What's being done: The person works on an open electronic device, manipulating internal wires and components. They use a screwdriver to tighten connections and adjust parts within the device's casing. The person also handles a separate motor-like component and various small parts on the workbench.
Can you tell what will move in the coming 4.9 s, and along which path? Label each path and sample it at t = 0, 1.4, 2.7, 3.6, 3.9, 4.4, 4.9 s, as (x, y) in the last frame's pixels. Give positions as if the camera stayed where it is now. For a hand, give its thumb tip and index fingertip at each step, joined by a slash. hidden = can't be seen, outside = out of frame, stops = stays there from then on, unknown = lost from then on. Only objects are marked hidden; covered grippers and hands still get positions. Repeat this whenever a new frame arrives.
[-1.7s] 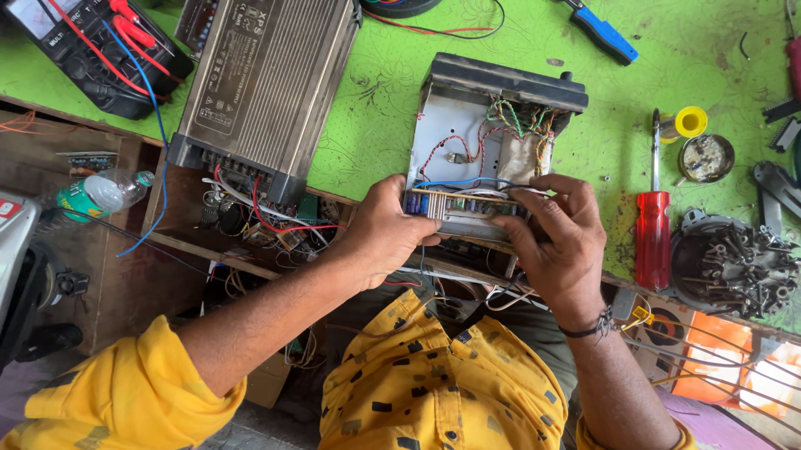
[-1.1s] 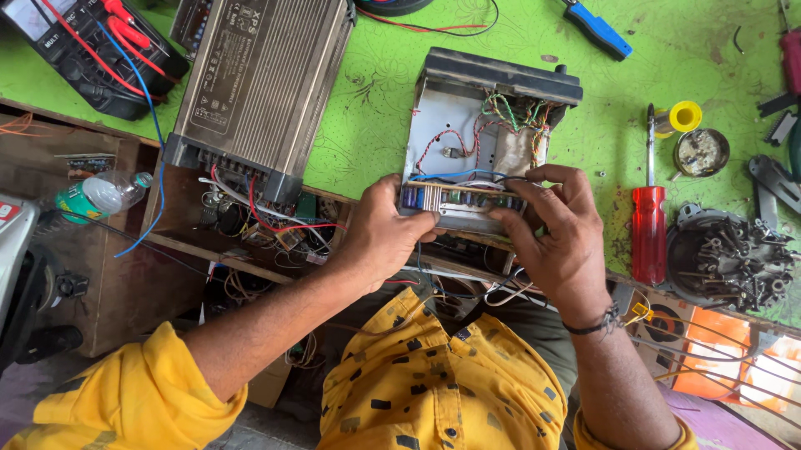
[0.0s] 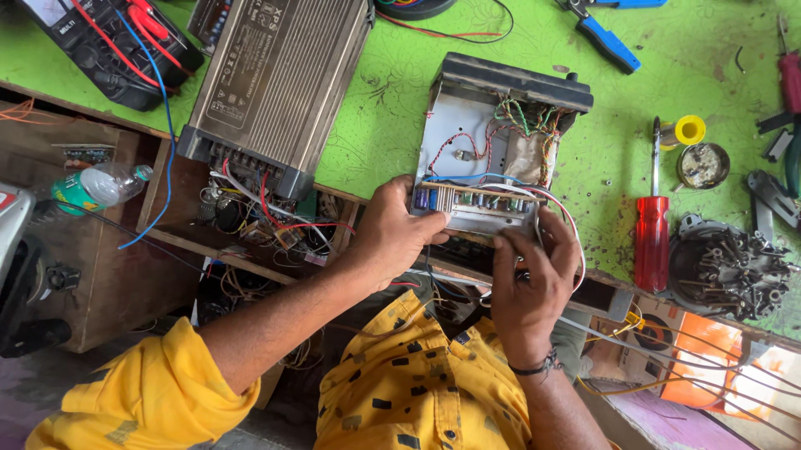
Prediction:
red-handled screwdriver: (652, 216) (652, 216) (652, 216) (652, 216) (652, 216) (632, 224) (626, 262)
left hand: (447, 215)/(450, 198) (438, 212)/(437, 190) (443, 206)/(456, 228) (423, 219)/(402, 210) (427, 194)/(404, 182) (488, 240)/(484, 218) (483, 248)/(478, 221)
right hand: (501, 242)/(517, 226) (482, 228)/(532, 174) (477, 235)/(539, 174) (493, 246)/(531, 215) (497, 235)/(523, 216) (609, 252)/(646, 236) (610, 272)/(618, 266)

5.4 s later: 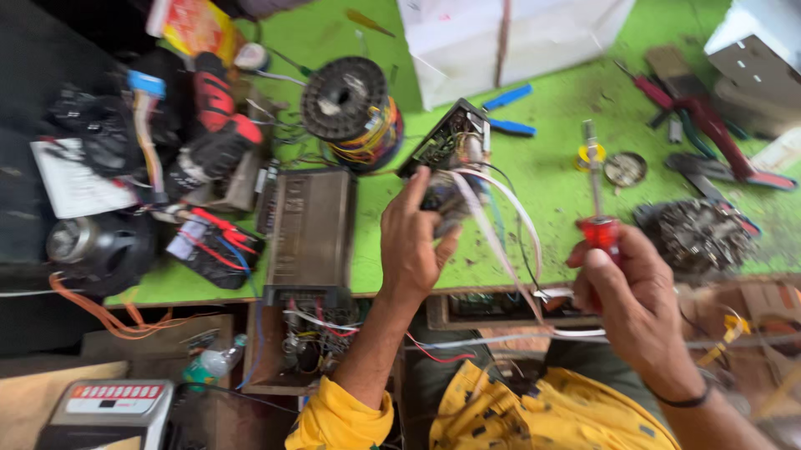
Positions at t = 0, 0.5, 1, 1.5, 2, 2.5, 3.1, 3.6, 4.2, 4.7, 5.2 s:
open car stereo with black faceplate and wires: (451, 162) (400, 167) (392, 173) (390, 174) (386, 169) (369, 165) (384, 162) (375, 161) (388, 144) stops
red-handled screwdriver: (599, 238) (462, 266) (455, 272) (456, 271) (463, 262) (458, 251) (459, 250) (464, 255) (474, 230) (474, 237) (461, 241)
left hand: (460, 230)/(435, 224) (389, 214)/(360, 190) (383, 227)/(365, 217) (384, 225)/(365, 218) (389, 214)/(368, 212) (381, 208)/(370, 210) (389, 212)/(384, 212) (376, 225)/(368, 212) (383, 201)/(381, 200) (392, 203)/(381, 196) (378, 202)/(375, 189)
right hand: (586, 257)/(575, 235) (469, 294)/(470, 253) (464, 297)/(461, 257) (460, 289)/(460, 259) (463, 250)/(476, 255) (458, 241)/(471, 258) (453, 253)/(477, 250) (463, 275)/(481, 252) (477, 248)/(482, 223) (478, 249)/(485, 240) (462, 237)/(476, 253)

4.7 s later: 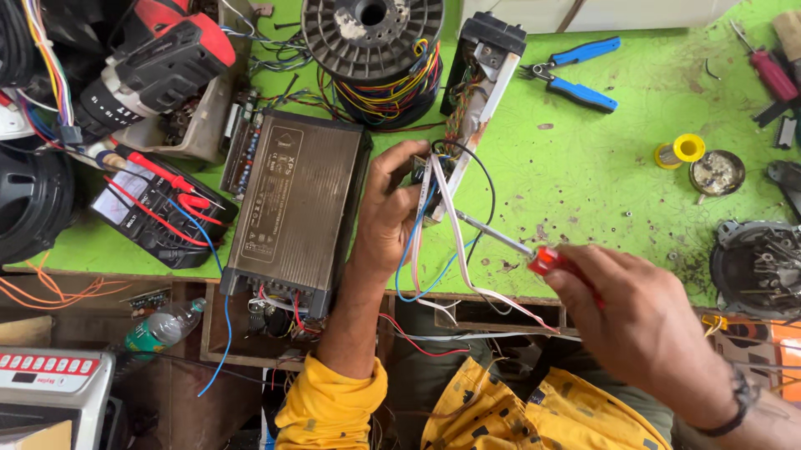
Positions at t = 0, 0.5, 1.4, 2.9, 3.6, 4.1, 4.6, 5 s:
open car stereo with black faceplate and wires: (464, 117) (458, 117) (443, 112) (559, 164) (557, 169) (565, 193) stops
red-handled screwdriver: (548, 262) (531, 267) (534, 256) (640, 204) (648, 213) (553, 409) outside (599, 447)
left hand: (438, 201)/(429, 192) (416, 195)/(423, 182) (412, 183)/(413, 172) (461, 195)/(491, 178) (461, 200)/(486, 168) (503, 388)/(531, 379) (504, 433)/(516, 412) (526, 449)/(526, 418)
right hand: (557, 283)/(560, 268) (540, 267)/(544, 282) (537, 231)/(540, 281) (616, 205)/(618, 181) (635, 214)/(635, 193) (561, 438)/(564, 373) outside/(569, 424) outside/(578, 412)

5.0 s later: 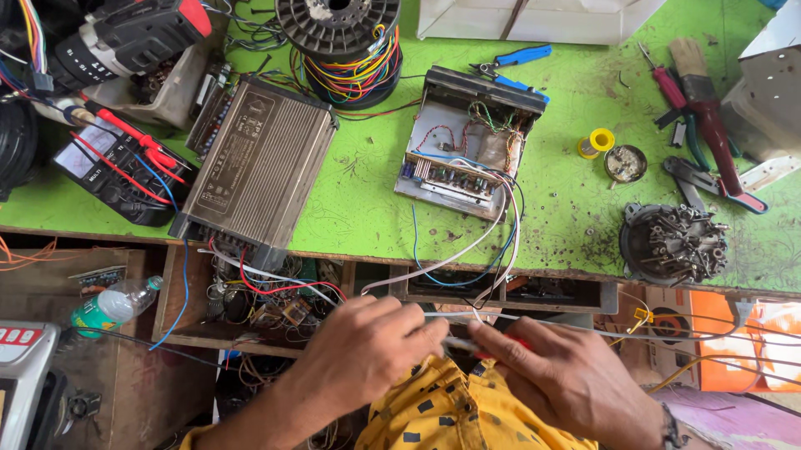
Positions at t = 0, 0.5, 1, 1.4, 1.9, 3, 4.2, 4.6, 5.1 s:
open car stereo with black faceplate and wires: (469, 144) (469, 144) (469, 144) (476, 144) (464, 107) (385, 85) (380, 86) (382, 95) (391, 87)
red-handled screwdriver: (491, 350) (485, 338) (498, 331) (569, 242) (547, 202) (448, 211) (448, 205) (442, 216) (445, 218)
left hand: (431, 351)/(433, 327) (424, 325)/(420, 324) (453, 301)/(450, 292) (468, 219)/(462, 208) (444, 182)/(437, 174) (373, 145)/(349, 143) (368, 140)/(327, 102) (368, 146)/(343, 126) (374, 143)/(353, 151)
right hand: (506, 376)/(477, 324) (495, 364)/(496, 315) (494, 349)/(504, 308) (550, 253)/(551, 250) (545, 210)/(530, 194) (450, 228)/(451, 196) (446, 195)/(445, 228) (426, 238)/(445, 215) (445, 199)/(430, 238)

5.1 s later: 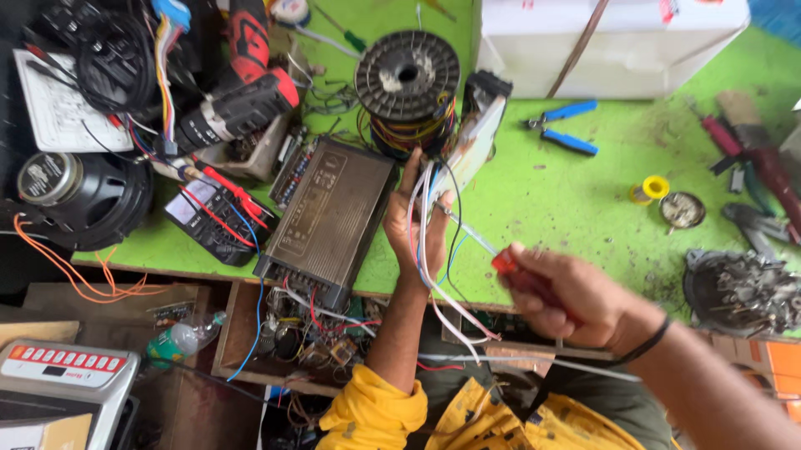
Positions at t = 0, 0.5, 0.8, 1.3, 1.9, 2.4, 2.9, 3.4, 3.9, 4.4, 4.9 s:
open car stereo with black faceplate and wires: (466, 148) (527, 216) (551, 226) (552, 226) (550, 221) (546, 225) (543, 232) (534, 233) (550, 222) stops
red-handled screwdriver: (512, 266) (627, 251) (642, 230) stops
left hand: (450, 197)/(429, 205) (541, 273)/(534, 276) (573, 287)/(575, 277) (471, 258)/(495, 235) (471, 248)/(493, 222) (532, 287)/(572, 268) (539, 299)/(573, 272) (529, 367)/(512, 338) (525, 437)/(506, 421) (473, 395)/(443, 333) (558, 313)/(538, 277)
right hand: (519, 250)/(505, 288) (622, 266)/(640, 243) (616, 269)/(622, 240) (576, 307)/(588, 252) (576, 306)/(596, 250) (591, 304)/(595, 257) (549, 318)/(580, 283) (560, 301)/(571, 285) (575, 309)/(574, 295) (744, 235)/(767, 205) outside

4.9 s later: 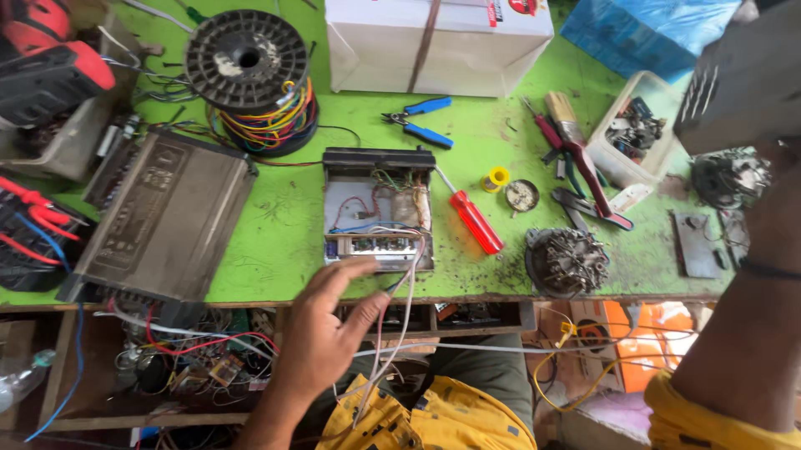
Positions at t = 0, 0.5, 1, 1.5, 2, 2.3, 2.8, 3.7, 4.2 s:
open car stereo with black faceplate and wires: (378, 210) (378, 210) (378, 210) (378, 210) (376, 205) (380, 205) (376, 206) (384, 234) (381, 237)
grey vented metal cover: (745, 81) (668, 141) (418, 275) (396, 204) (389, 206) (390, 207) (385, 209) (390, 259) (389, 261)
left hand: (387, 299)/(374, 265) (369, 290)/(373, 239) (398, 302)/(339, 254) (355, 223)/(324, 192) (343, 220)/(318, 189) (348, 215)/(320, 194) (346, 173)/(319, 144) (358, 220)/(327, 156) (370, 227)/(333, 141)
right hand: (762, 126)/(755, 116) (722, 194)/(701, 169) (473, 262)/(466, 233) (448, 193)/(442, 177) (442, 196)/(441, 175) (435, 194)/(443, 184) (436, 197)/(446, 160) (433, 215)/(457, 153) (415, 233)/(442, 154)

